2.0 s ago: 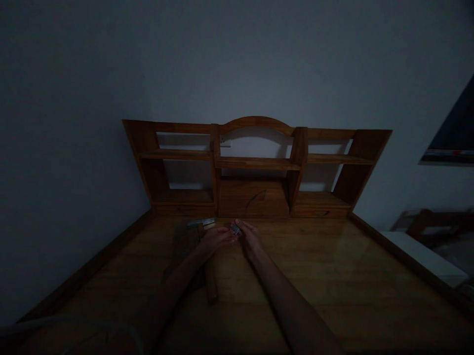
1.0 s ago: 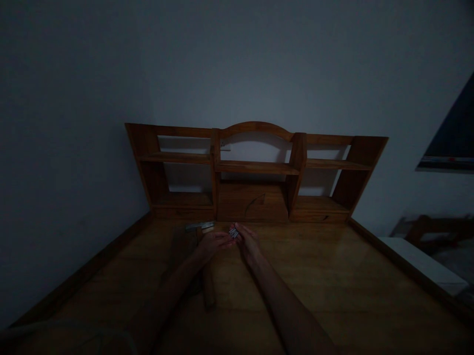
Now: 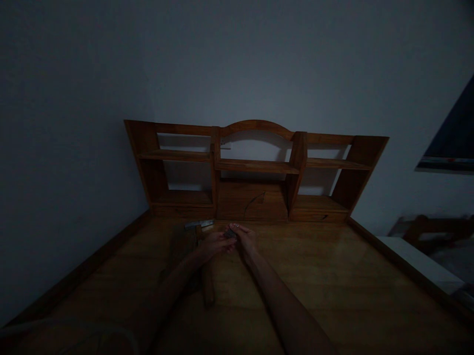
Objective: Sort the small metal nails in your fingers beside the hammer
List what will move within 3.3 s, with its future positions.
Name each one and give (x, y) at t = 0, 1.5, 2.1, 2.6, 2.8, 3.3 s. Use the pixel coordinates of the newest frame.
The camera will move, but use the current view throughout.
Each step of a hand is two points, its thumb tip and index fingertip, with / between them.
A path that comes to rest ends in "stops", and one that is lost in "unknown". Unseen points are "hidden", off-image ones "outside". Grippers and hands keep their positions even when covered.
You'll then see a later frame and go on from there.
left hand: (236, 240)/(235, 243) (230, 238)/(231, 237) (229, 231)/(230, 232) (230, 233)/(230, 235) (231, 235)/(230, 236) (231, 236)/(233, 239)

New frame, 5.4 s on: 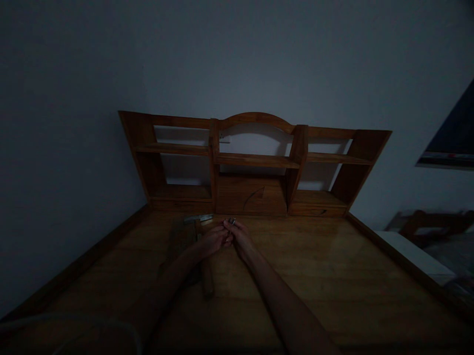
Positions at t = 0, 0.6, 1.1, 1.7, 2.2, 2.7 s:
bunch of small metal nails: (232, 224) (232, 227) (230, 230) (231, 230) (231, 236) (232, 238)
left hand: (231, 229)/(231, 232) (233, 232)/(234, 233) (232, 231)/(233, 232) (231, 230)/(234, 234) (231, 237)/(237, 241) (233, 238)/(239, 241)
right hand: (227, 221)/(223, 224) (230, 221)/(226, 229) (231, 218)/(225, 227) (230, 221)/(227, 228) (228, 226)/(228, 233) unknown

